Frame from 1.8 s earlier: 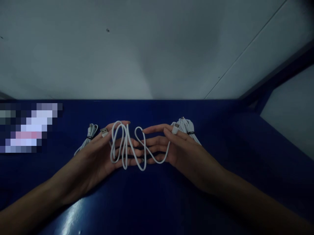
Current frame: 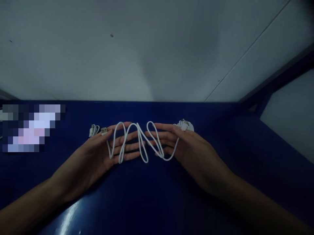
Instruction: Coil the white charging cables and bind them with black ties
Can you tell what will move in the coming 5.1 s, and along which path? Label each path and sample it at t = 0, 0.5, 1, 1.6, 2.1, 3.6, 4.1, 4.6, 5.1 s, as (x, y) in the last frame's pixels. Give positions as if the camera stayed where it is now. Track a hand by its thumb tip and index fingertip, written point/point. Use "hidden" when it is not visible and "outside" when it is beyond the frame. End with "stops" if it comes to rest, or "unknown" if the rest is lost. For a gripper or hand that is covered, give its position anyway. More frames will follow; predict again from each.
white charging cable: (140, 140) (141, 142) (144, 140) (144, 139) (143, 141) (136, 162) (135, 179) (145, 147) (146, 142)
left hand: (119, 132)/(131, 125) (119, 131)/(129, 127) (116, 128)/(127, 127) (113, 126)/(127, 121) (110, 123)/(125, 118) (150, 168)/(157, 151) (138, 159)/(161, 169) (146, 135)/(139, 162) (150, 128)/(145, 153)
right hand: (167, 124)/(153, 125) (168, 123)/(152, 127) (172, 124)/(157, 124) (176, 120)/(159, 122) (170, 125)/(153, 130) (146, 159)/(139, 136) (146, 168)/(134, 173) (144, 128)/(159, 152) (148, 126)/(156, 141)

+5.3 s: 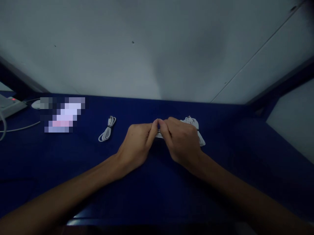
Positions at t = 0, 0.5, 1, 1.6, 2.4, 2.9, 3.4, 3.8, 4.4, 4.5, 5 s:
white charging cable: (159, 133) (166, 135) (167, 136) (163, 137) (161, 135) (162, 139) (165, 139) (167, 133) (166, 131) (165, 132) (145, 103)
left hand: (160, 122)/(150, 142) (165, 130)/(159, 147) (165, 129)/(161, 146) (162, 128)/(157, 149) (165, 125)/(153, 147) (164, 127)/(156, 149) (168, 130)/(159, 151) (171, 136)/(165, 147) (166, 139)/(160, 147) (163, 137)/(157, 145) (144, 107)/(141, 119)
right hand: (160, 120)/(163, 135) (166, 118)/(175, 140) (166, 120)/(172, 141) (164, 121)/(179, 143) (165, 124)/(167, 138) (164, 123)/(170, 143) (164, 123)/(170, 140) (165, 118)/(174, 139) (161, 117)/(179, 139) (160, 116)/(178, 139) (158, 127)/(156, 128)

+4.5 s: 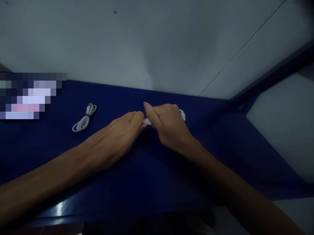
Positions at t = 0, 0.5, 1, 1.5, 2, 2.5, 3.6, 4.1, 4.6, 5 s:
white charging cable: (147, 121) (126, 89) (133, 99) (135, 105) (126, 105) (124, 105) (122, 101) (136, 106) (138, 107) (137, 109)
black twist tie: hidden hidden hidden hidden (138, 125) (131, 119) (142, 103) (135, 108) stops
left hand: (145, 128)/(138, 136) (125, 94)/(121, 107) (135, 103)/(128, 116) (139, 108)/(130, 120) (131, 107)/(130, 117) (129, 108)/(129, 116) (127, 102)/(127, 115) (140, 109)/(135, 126) (140, 107)/(135, 126) (141, 102)/(131, 126)
right hand: (142, 105)/(160, 129) (142, 117)/(140, 118) (140, 123)/(138, 124) (142, 124)/(142, 128) (138, 118)/(138, 117) (134, 119)/(130, 119) (146, 101)/(145, 101) (138, 110)/(141, 108) (141, 110)/(140, 112) (138, 112)/(155, 94)

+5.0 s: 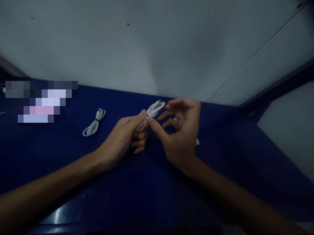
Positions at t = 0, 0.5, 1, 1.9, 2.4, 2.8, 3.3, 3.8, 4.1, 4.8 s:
white charging cable: (148, 116) (150, 119) (150, 116) (148, 116) (148, 116) (150, 118) (145, 122) (146, 117) (141, 121) (149, 114)
left hand: (152, 109)/(141, 133) (151, 112)/(138, 135) (153, 107)/(136, 133) (148, 108)/(139, 134) (150, 116)/(152, 132) (149, 121)/(160, 114) (151, 114)/(149, 103) (155, 118)/(147, 133) (159, 115)/(139, 133) (156, 113)/(156, 122)
right hand: (149, 119)/(166, 101) (143, 123)/(146, 124) (148, 119)/(145, 129) (149, 117)/(153, 129) (155, 118)/(154, 130) (153, 115)/(160, 126) (151, 120)/(153, 133) (151, 115)/(156, 131) (152, 121)/(152, 135) (154, 111)/(156, 130)

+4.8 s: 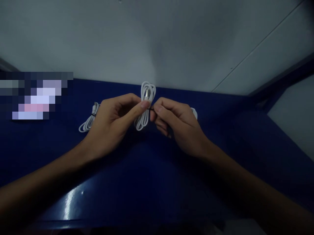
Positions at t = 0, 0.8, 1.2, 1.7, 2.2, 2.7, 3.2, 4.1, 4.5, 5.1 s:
white charging cable: (146, 106) (146, 106) (144, 105) (144, 103) (147, 104) (145, 100) (147, 105) (148, 107) (149, 111) (146, 107)
black twist tie: (151, 109) (153, 108) (151, 102) (149, 101) (151, 105) (148, 102) (147, 106) hidden hidden hidden
left hand: (154, 103)/(154, 114) (154, 105)/(152, 111) (153, 101)/(150, 111) (146, 98)/(152, 109) (154, 105)/(156, 116) (150, 101)/(155, 104) (145, 101)/(153, 107) (151, 106)/(151, 129) (151, 104)/(152, 135) (148, 103)/(146, 130)
right hand: (151, 101)/(154, 123) (155, 105)/(155, 121) (159, 102)/(154, 111) (156, 105)/(151, 109) (152, 108)/(151, 113) (152, 105)/(151, 106) (149, 107)/(152, 109) (145, 113)/(154, 96) (142, 110)/(149, 111) (140, 108)/(138, 108)

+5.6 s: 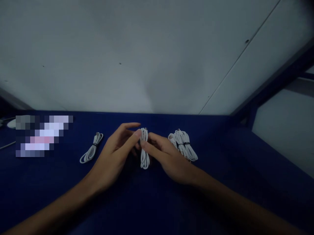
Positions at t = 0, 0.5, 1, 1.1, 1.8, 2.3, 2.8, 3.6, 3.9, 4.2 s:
white charging cable: (144, 148) (144, 145) (145, 145) (143, 139) (142, 148) (144, 150) (145, 149) (148, 149) stops
black twist tie: hidden hidden hidden (143, 138) hidden hidden (147, 149) stops
left hand: (144, 132)/(143, 127) (145, 132)/(142, 129) (143, 131)/(142, 128) (140, 127)/(139, 120) (149, 145)/(147, 147) (148, 150)/(146, 155) (155, 152)/(150, 151) (153, 154)/(155, 150) (152, 153)/(154, 149) (149, 153)/(155, 150)
right hand: (139, 142)/(138, 149) (139, 139)/(138, 156) (141, 135)/(140, 155) (142, 133)/(137, 151) (150, 141)/(151, 159) (147, 136)/(151, 161) (147, 136)/(154, 157) (149, 137)/(157, 154) (149, 137)/(158, 156) (149, 137)/(156, 156)

